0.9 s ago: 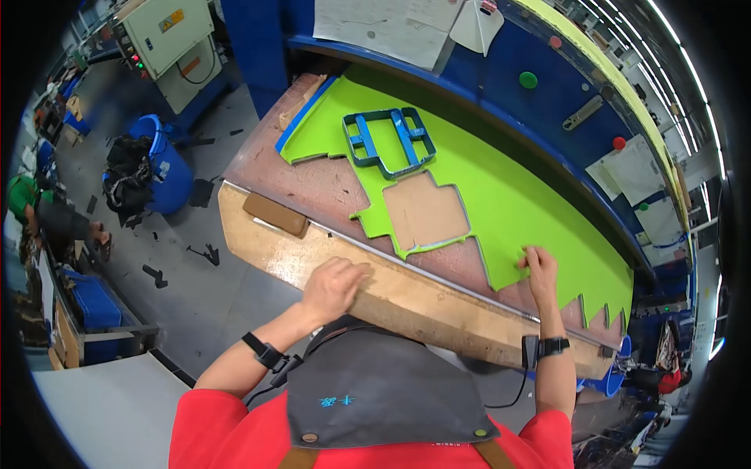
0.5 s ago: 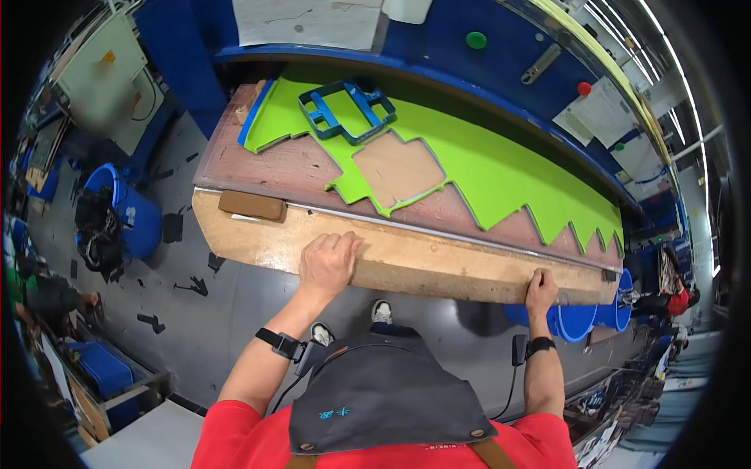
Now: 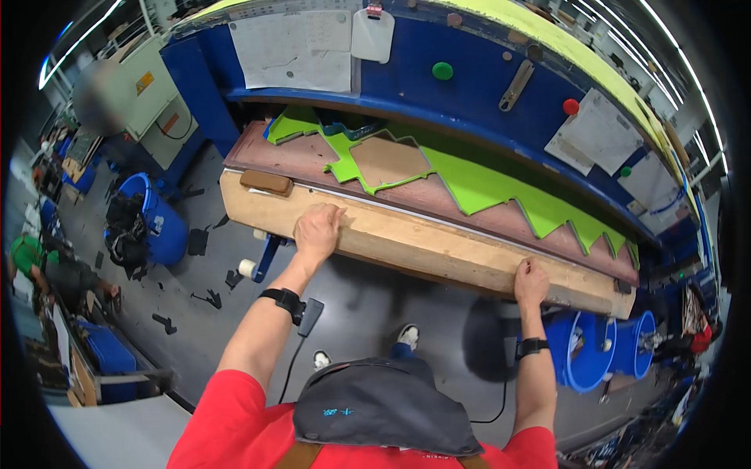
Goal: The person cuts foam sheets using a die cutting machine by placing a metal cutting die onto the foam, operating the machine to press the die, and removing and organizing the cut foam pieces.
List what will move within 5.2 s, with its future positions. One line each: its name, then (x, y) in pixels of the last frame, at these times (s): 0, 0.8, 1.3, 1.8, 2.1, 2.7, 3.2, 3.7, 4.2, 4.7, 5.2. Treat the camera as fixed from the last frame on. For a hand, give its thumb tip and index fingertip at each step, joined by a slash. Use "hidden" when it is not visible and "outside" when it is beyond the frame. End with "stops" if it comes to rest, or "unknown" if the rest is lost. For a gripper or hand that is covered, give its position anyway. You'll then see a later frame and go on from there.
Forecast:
blue metal cutting die: (350, 127) (350, 127) (350, 127) (350, 127) (350, 127) (350, 127) (350, 127) (350, 127) (300, 219) (301, 225) (318, 223)
sliding cutting table with wooden front edge: (422, 232) (453, 219) (453, 219) (460, 204) (470, 205) (490, 216) (430, 259) (316, 361) stops
cut green foam piece: hidden hidden hidden hidden hidden hidden hidden (229, 212) (229, 212) (238, 199) (212, 215)
left hand: (342, 212)/(335, 215) (358, 161)/(354, 155) (458, 114)/(454, 66) (378, 160)/(370, 174) (370, 173)/(360, 190) (371, 180)/(358, 193) (353, 256)/(346, 255) (246, 177)/(255, 168) (255, 195)/(267, 180) unknown
right hand: (525, 261)/(525, 265) (624, 207)/(639, 194) (634, 199)/(649, 176) (593, 253)/(594, 248) (594, 262)/(594, 257) (586, 262)/(585, 259) (567, 303)/(565, 300) (434, 205)/(447, 207) (269, 195)/(270, 185) (264, 191)/(273, 183) (305, 191)/(318, 193)

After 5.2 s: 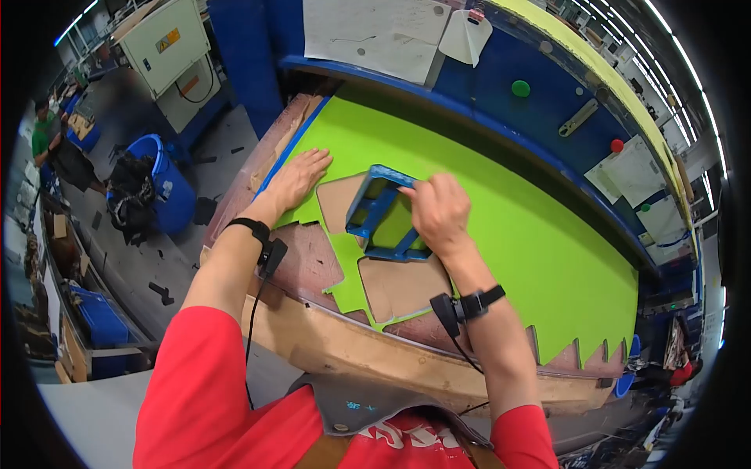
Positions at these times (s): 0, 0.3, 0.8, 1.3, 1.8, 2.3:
blue metal cutting die: (393, 216) (441, 239) (394, 271) (404, 273) (403, 275) (399, 279)
cut green foam piece: (395, 223) (422, 281) (381, 289) (378, 282) (375, 274) (371, 265)
left hand: (321, 175)/(328, 159) (323, 178)/(329, 158) (376, 245)/(399, 238) (409, 252)/(415, 242) (403, 243)/(406, 240) (390, 255)/(394, 253)
right hand: (409, 190)/(423, 195) (473, 203)/(475, 213) (420, 253)/(415, 269) (416, 263)/(408, 271) (413, 270)/(399, 258) (399, 262)/(393, 255)

